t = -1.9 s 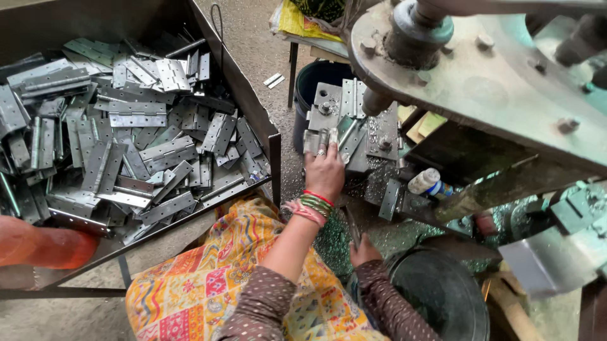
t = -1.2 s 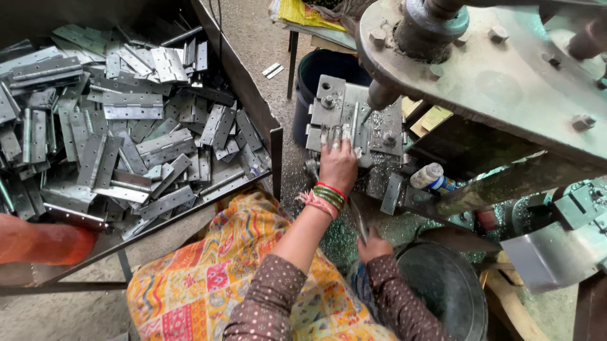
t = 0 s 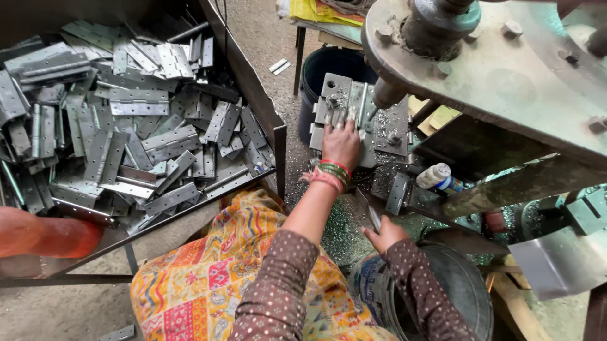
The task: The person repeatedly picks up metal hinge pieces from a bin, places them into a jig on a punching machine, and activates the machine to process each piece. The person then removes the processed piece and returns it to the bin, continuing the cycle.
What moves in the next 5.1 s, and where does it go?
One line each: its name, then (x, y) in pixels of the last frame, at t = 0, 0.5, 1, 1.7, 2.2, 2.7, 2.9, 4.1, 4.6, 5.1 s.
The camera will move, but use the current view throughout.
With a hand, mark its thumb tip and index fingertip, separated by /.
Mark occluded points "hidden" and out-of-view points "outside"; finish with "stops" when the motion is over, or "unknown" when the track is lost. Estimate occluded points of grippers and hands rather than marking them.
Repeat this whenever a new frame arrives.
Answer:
metal lever handle: (372, 216) (370, 216) (363, 225) (367, 214) (366, 214) (367, 214) (367, 213) (373, 217) (373, 215) (362, 224)
steel hinge: (361, 106) (361, 102) (362, 101) (359, 139) (375, 163) (335, 129) (359, 145) (363, 153) (361, 141) (360, 131)
left hand: (353, 139)/(352, 137) (353, 129)/(350, 129) (350, 128)/(348, 128) (366, 169)/(364, 161) (371, 172)/(371, 167) (343, 152)/(331, 135) (360, 168)/(343, 147) (371, 180)/(356, 165) (360, 157)/(354, 148) (354, 158)/(351, 148)
right hand: (364, 234)/(380, 228) (361, 233)/(377, 232) (354, 237)/(367, 232) (359, 228)/(375, 228) (358, 229)/(374, 229) (359, 227)/(376, 227) (360, 228)/(377, 226) (364, 230)/(380, 229) (364, 228)/(382, 226) (354, 232)/(369, 226)

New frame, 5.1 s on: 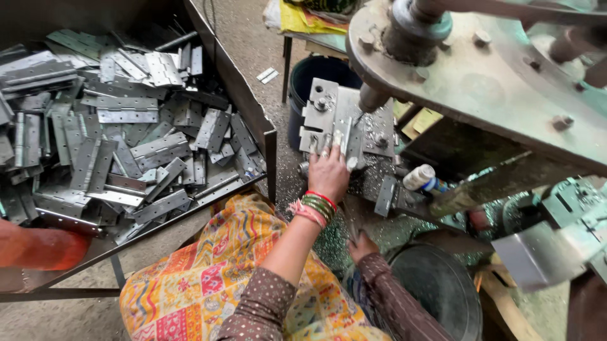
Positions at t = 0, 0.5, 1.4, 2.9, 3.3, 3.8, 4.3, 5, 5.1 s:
metal lever handle: (353, 227) (355, 227) (352, 228) (379, 219) (391, 232) (372, 222) (360, 219) (354, 227) (357, 224)
steel hinge: (348, 135) (348, 126) (350, 112) (348, 100) stops
steel hinge: (212, 130) (212, 130) (212, 130) (212, 130) (228, 130) (224, 145) (342, 149) (347, 136) (347, 136)
left hand: (343, 162)/(339, 153) (345, 153)/(341, 150) (347, 147)/(344, 142) (246, 148)/(228, 130) (235, 147)/(225, 136) (220, 158)/(205, 147) (350, 173)/(333, 151) (348, 164)/(340, 154) (347, 164)/(339, 156)
right hand: (345, 235)/(360, 229) (349, 238)/(363, 231) (345, 236)/(358, 231) (371, 233)/(387, 227) (380, 244)/(395, 239) (364, 235)/(380, 232) (350, 231)/(369, 229) (345, 237)/(359, 235) (349, 236)/(364, 236)

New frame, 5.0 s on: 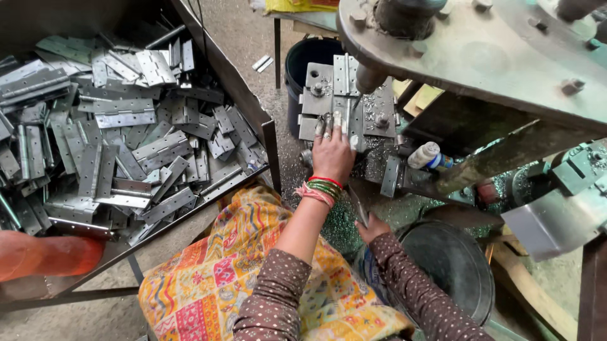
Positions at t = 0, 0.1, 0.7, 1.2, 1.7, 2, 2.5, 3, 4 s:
steel hinge: (347, 119) (347, 119) (346, 113) (348, 99) (346, 90) (346, 89) (361, 157) (329, 120) (346, 125)
left hand: (350, 148)/(341, 139) (349, 148)/(341, 141) (344, 138)/(338, 128) (345, 132)/(341, 127) (341, 120)/(337, 116) (340, 121)/(337, 120) (347, 170)/(345, 164) (334, 133)/(325, 123) (346, 151)/(338, 140)

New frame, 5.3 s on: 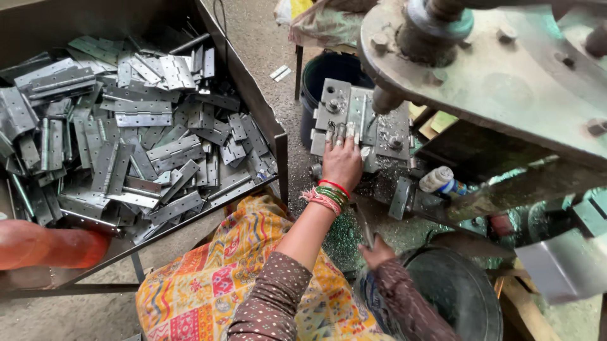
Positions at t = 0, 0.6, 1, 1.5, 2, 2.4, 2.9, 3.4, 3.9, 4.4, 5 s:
metal lever handle: (366, 232) (374, 224) (363, 229) (399, 214) (407, 218) (396, 210) (379, 215) (372, 218) (366, 230) stops
steel hinge: (361, 117) (362, 107) stops
steel hinge: (138, 193) (138, 193) (138, 193) (138, 193) (150, 195) (159, 197) (209, 160) (360, 147) (361, 143) stops
left hand: (356, 153)/(352, 145) (364, 140)/(353, 133) (355, 152)/(353, 142) (206, 181)/(167, 161) (181, 189)/(145, 176) (172, 185)/(165, 176) (220, 168)/(218, 159) (355, 167)/(356, 144) (354, 168)/(348, 161) stops
right hand: (358, 242)/(373, 237) (365, 240)/(380, 239) (357, 238)/(371, 228) (388, 227)/(406, 221) (396, 231)/(413, 223) (386, 223)/(404, 219) (371, 230)/(388, 225) (363, 232)/(381, 227) (357, 237)/(370, 233) (361, 237)/(371, 238) (356, 239)/(370, 232)

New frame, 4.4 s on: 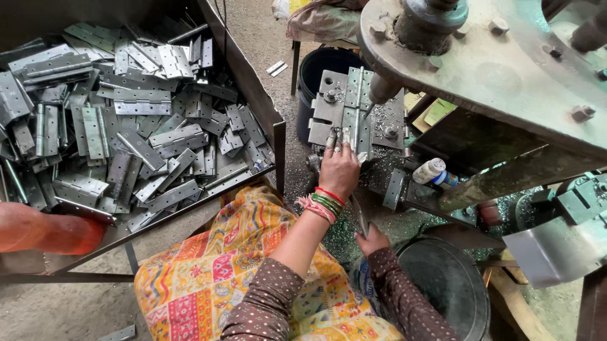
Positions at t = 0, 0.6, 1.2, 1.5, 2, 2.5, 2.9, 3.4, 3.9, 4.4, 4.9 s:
steel hinge: (357, 132) (357, 131) (357, 115) (356, 119) (359, 110) (357, 99) (358, 102) (362, 157) (337, 131) (354, 127) (356, 119)
left hand: (351, 161)/(347, 155) (350, 161)/(346, 155) (351, 147)/(347, 142) (350, 148)/(346, 137) (353, 140)/(349, 136) (349, 127)/(347, 124) (349, 133)/(346, 130) (361, 165)/(357, 161) (346, 153)/(330, 129) (354, 144)/(347, 132) (349, 147)/(347, 140)

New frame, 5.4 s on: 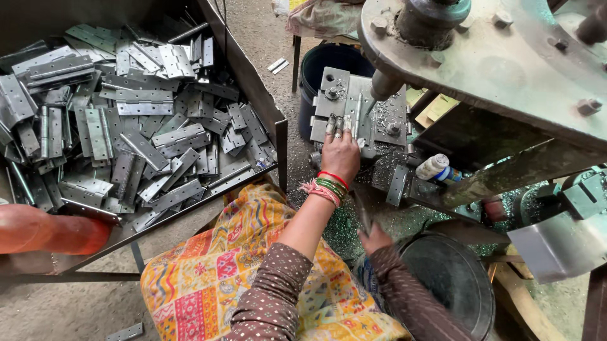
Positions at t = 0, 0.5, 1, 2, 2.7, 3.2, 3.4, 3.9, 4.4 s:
metal lever handle: (364, 219) (365, 221) (363, 223) (405, 207) (400, 202) (383, 206) (374, 205) (373, 206) (370, 216)
steel hinge: (358, 116) (361, 103) (362, 94) stops
steel hinge: (126, 177) (126, 177) (126, 177) hidden (147, 186) (177, 170) (302, 153) (358, 133) (359, 129)
left hand: (352, 145)/(350, 141) (356, 135)/(355, 133) (353, 124)/(350, 121) (198, 157)/(157, 144) (169, 186)/(159, 171) (191, 180)/(192, 174) (308, 173)/(308, 166) (352, 158)/(349, 147) (353, 153)/(351, 147)
right hand: (358, 226)/(373, 224) (357, 225)/(372, 222) (357, 228)/(370, 228) (396, 222)/(413, 221) (392, 217)/(410, 214) (374, 220)/(390, 217) (368, 221)/(384, 219) (363, 222)/(382, 218) (361, 227)/(376, 222)

